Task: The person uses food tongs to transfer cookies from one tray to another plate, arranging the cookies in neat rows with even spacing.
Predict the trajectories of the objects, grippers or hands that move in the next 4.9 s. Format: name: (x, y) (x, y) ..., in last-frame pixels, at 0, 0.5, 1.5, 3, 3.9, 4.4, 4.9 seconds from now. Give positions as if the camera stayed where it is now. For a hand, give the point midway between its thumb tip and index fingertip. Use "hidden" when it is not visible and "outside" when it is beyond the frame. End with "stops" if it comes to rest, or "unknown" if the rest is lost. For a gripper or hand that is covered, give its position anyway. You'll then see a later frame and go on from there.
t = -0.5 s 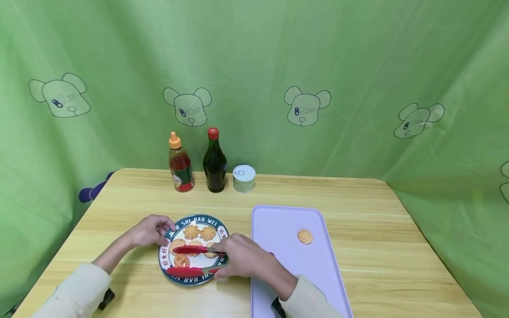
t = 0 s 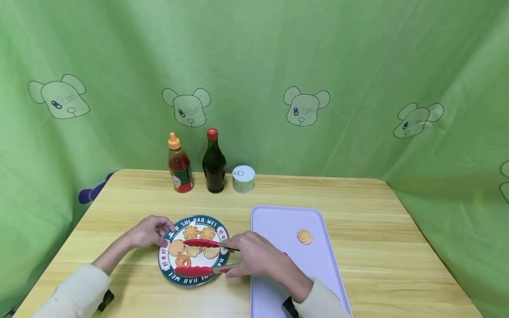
red-tipped metal tongs: (226, 258) (260, 248) (331, 245) (331, 244) (279, 240) (258, 245) (244, 257)
round swirl cookie: (305, 237) (305, 237) (305, 237) (292, 228) (244, 230) (220, 239) (205, 255)
right hand: (237, 257) (270, 247) (337, 245) (338, 243) (290, 240) (267, 246) (253, 258)

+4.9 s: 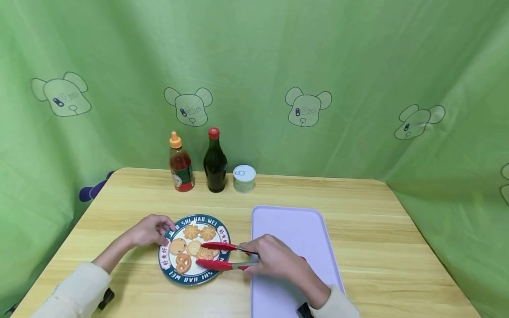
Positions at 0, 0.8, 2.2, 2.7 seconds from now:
red-tipped metal tongs: (245, 257) (242, 265) (330, 237) hidden
round swirl cookie: (205, 254) (200, 264) stops
right hand: (253, 258) (251, 263) (336, 239) unknown

